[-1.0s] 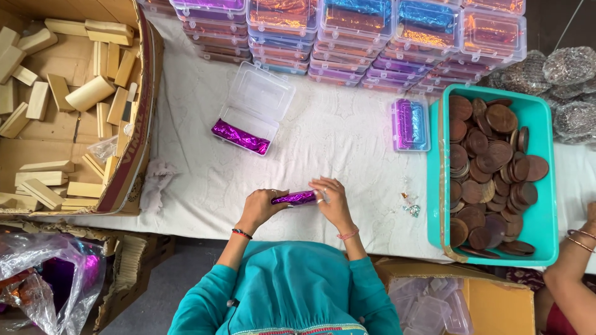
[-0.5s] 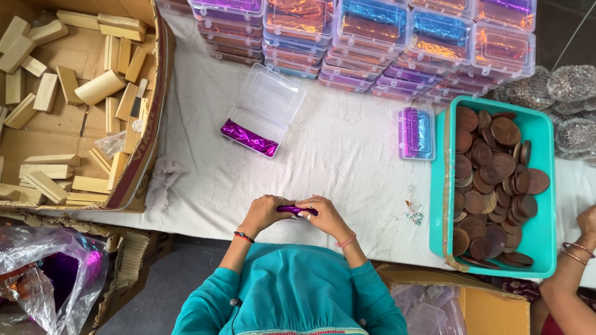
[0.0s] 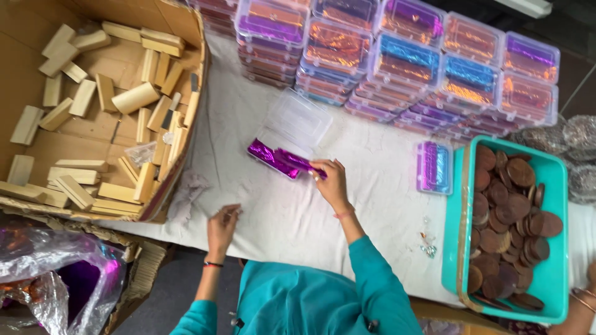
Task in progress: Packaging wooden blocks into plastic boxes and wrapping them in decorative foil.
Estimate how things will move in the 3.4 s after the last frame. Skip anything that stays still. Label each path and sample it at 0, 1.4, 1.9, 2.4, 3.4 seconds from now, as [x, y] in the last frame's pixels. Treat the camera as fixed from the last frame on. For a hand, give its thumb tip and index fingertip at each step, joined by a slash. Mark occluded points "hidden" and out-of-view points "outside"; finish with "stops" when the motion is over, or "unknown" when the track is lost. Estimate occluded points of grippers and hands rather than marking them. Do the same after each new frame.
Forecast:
purple foil-wrapped block: [300, 163] [290, 142] [288, 143] [288, 143] [304, 182]
clear plastic box with hinged lid: [278, 154] [284, 149] [285, 150] [281, 150] [301, 187]
purple foil-wrapped block: [273, 159] [273, 159] [273, 159] [273, 159] [299, 195]
left hand: [238, 213]/[240, 206] [279, 148]/[274, 128] [279, 146]/[270, 125] [243, 136]/[239, 127] [280, 196]/[271, 180]
right hand: [311, 172]/[311, 166] [301, 162]/[301, 156] [319, 147]/[324, 138] [315, 156]/[308, 152] [304, 212]/[309, 192]

